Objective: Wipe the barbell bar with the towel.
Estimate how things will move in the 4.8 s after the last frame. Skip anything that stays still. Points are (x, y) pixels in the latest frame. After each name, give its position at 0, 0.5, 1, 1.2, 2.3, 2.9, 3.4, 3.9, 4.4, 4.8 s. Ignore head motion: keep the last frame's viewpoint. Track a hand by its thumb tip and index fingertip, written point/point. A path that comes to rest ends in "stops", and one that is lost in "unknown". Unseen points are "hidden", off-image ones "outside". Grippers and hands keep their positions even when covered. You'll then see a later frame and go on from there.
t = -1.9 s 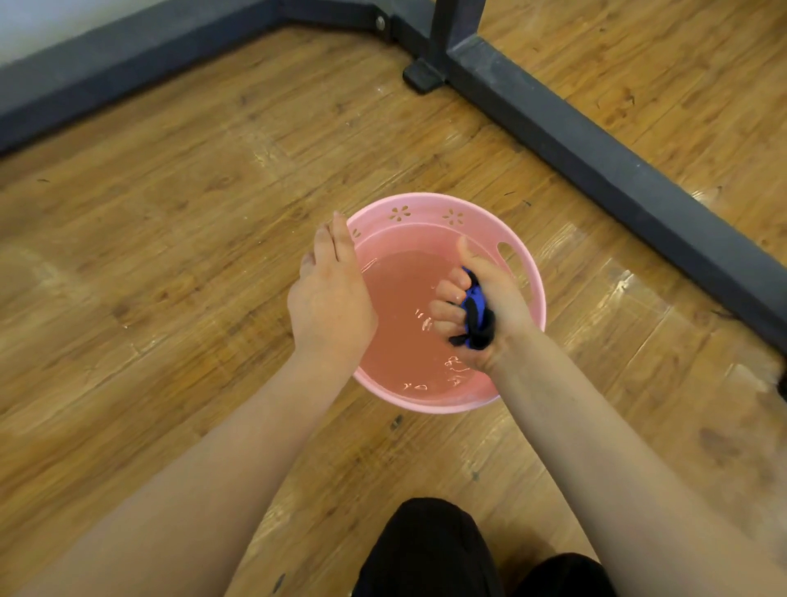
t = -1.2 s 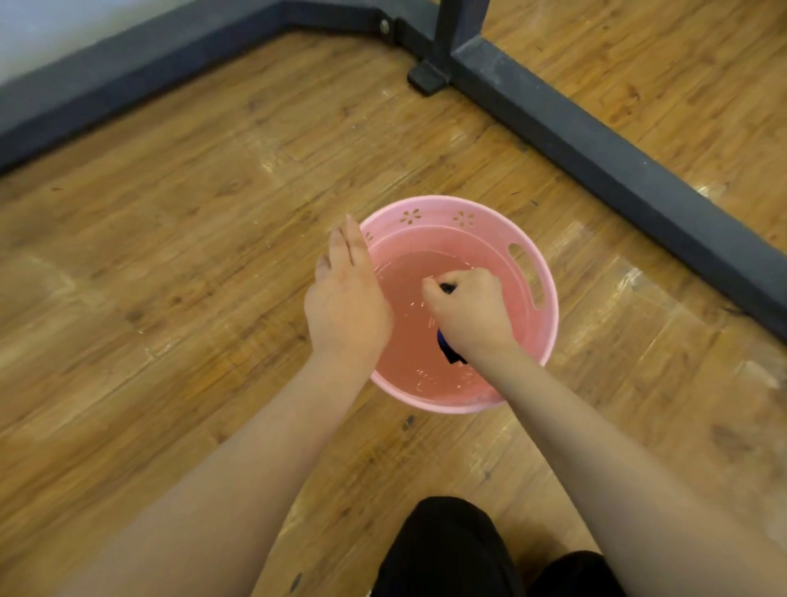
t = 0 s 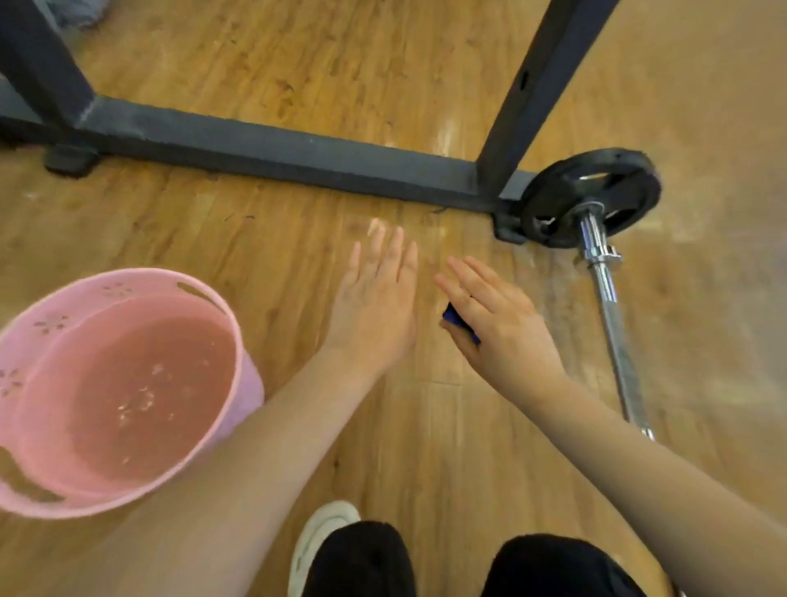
blue and black towel: (459, 321) (710, 439) (732, 490) (738, 518) outside outside outside outside outside outside
left hand: (414, 291)/(415, 222) (635, 404)/(671, 349) (652, 467)/(699, 424) (660, 489)/(714, 450) outside outside outside outside outside outside
right hand: (446, 313)/(442, 277) (692, 443)/(702, 414) (710, 481)/(720, 472) (716, 505)/(727, 495) outside outside outside outside outside outside

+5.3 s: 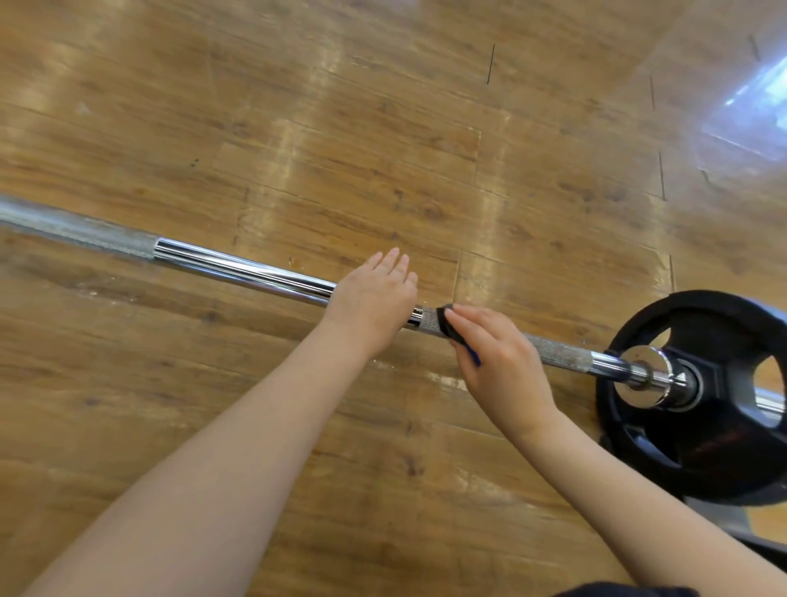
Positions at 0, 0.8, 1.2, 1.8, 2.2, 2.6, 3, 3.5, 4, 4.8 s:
blue and black towel: (453, 330) (446, 319) (457, 328) (445, 321) (467, 329) (470, 329) (432, 319) (446, 321) (472, 331) (432, 319)
left hand: (395, 287)/(420, 251) (392, 285)/(415, 240) (395, 286)/(420, 241) (394, 278)/(422, 236) (396, 282)/(417, 239) (397, 286)/(402, 267) (397, 283)/(423, 242) (398, 288)/(424, 242) (397, 287)/(403, 268) (402, 287)/(430, 242)
right hand: (461, 333)/(455, 312) (457, 325)/(451, 301) (472, 339)/(465, 316) (450, 322)/(446, 296) (476, 332)/(473, 315) (477, 336)/(472, 314) (445, 324)/(438, 306) (461, 333)/(451, 310) (481, 342)/(474, 317) (447, 329)/(440, 309)

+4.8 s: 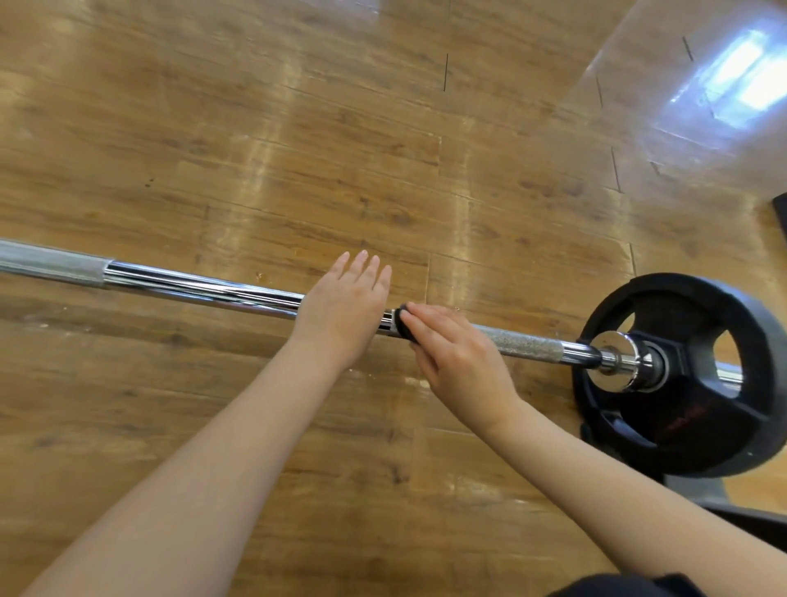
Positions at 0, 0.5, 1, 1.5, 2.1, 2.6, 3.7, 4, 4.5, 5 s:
blue and black towel: (402, 322) (406, 323) (407, 324) (417, 324) (431, 329) (452, 332) (456, 329) (454, 332) (445, 329) (460, 330)
left hand: (370, 292)/(395, 246) (370, 297)/(376, 267) (367, 309)/(389, 256) (375, 298)/(394, 248) (369, 307)/(396, 251) (369, 304)/(396, 250) (374, 296)/(396, 244) (374, 301)/(399, 246) (379, 314)/(395, 270) (385, 299)/(428, 252)
right hand: (418, 331)/(410, 312) (423, 334)/(411, 313) (423, 334)/(412, 313) (437, 340)/(423, 314) (446, 337)/(438, 316) (468, 346)/(457, 323) (474, 339)/(461, 318) (477, 356)/(462, 327) (467, 348)/(455, 320) (484, 357)/(468, 324)

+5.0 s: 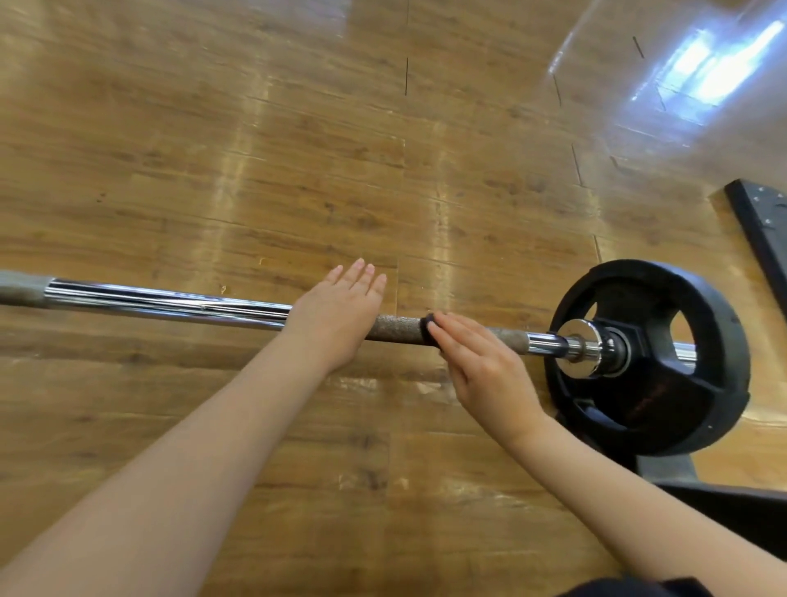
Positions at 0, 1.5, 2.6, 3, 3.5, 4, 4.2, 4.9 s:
blue and black towel: (428, 330) (452, 336) (443, 334) (378, 329) (382, 329) (374, 330) (465, 339) (420, 331)
left hand: (350, 303)/(390, 253) (350, 305)/(387, 263) (324, 313)/(341, 281) (340, 299)/(362, 253) (341, 299)/(361, 252) (341, 299)/(361, 251) (333, 305)/(360, 250) (338, 305)/(364, 252)
right hand: (454, 355)/(435, 323) (469, 351)/(454, 329) (453, 356)/(447, 323) (403, 344)/(386, 316) (401, 334)/(389, 315) (390, 338)/(380, 314) (477, 361)/(465, 327) (430, 338)/(421, 312)

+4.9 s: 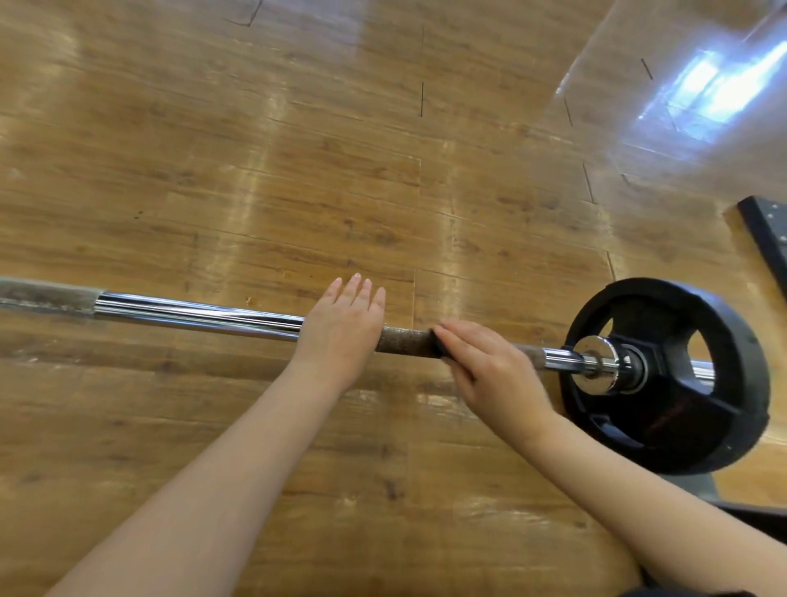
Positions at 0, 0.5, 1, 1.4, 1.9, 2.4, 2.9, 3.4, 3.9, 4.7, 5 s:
blue and black towel: (439, 342) (471, 347) (479, 349) (480, 352) (477, 350) (429, 343) (446, 347) (483, 350) (522, 355) (539, 354) (455, 346)
left hand: (361, 317)/(385, 267) (357, 314)/(386, 269) (354, 328)/(373, 273) (358, 311)/(384, 270) (361, 315)/(383, 267) (367, 321)/(374, 302) (369, 318)/(390, 280) (360, 329)/(377, 295) (368, 324)/(392, 277) (304, 342)/(329, 295) (295, 346)/(322, 313)
right hand: (449, 349)/(440, 324) (481, 357)/(470, 330) (491, 370)/(483, 339) (490, 372)/(481, 339) (494, 372)/(480, 336) (439, 368)/(433, 332) (464, 362)/(450, 335) (496, 369)/(487, 337) (534, 379)/(526, 342) (549, 384)/(545, 345) (459, 363)/(451, 334)

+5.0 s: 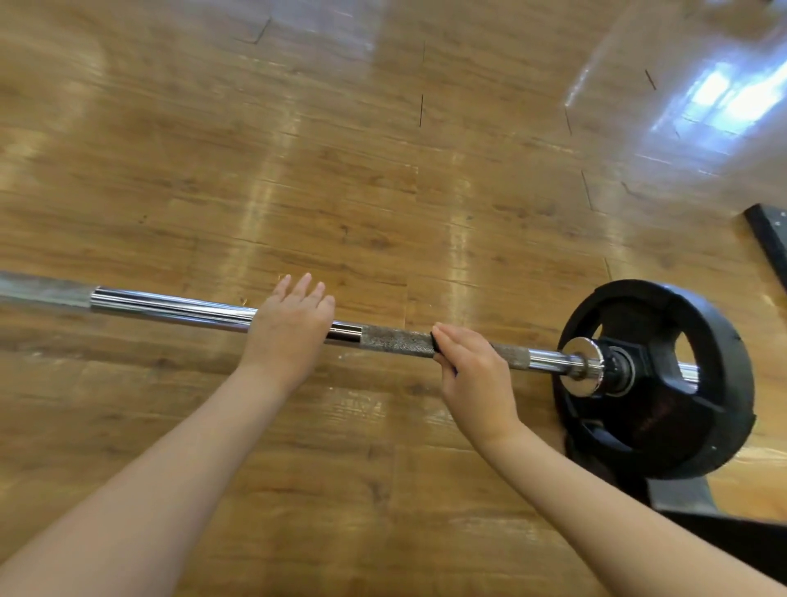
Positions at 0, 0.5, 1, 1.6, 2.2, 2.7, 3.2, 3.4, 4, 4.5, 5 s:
blue and black towel: (439, 347) (384, 339) (369, 334) (520, 358) (394, 343) (387, 345) (302, 324) (302, 325) (152, 305) outside outside
left hand: (282, 345)/(309, 313) (280, 351)/(309, 310) (302, 320)/(315, 309) (288, 337)/(313, 298) (292, 333)/(310, 299) (278, 353)/(284, 293) (136, 422)/(88, 322) (67, 391)/outside outside outside outside
right hand: (443, 364)/(435, 335) (409, 352)/(389, 330) (377, 345)/(378, 316) (534, 385)/(522, 343) (416, 358)/(396, 324) (371, 332)/(374, 301) (299, 331)/(306, 309) (322, 336)/(309, 310) (170, 325)/(149, 295) outside outside

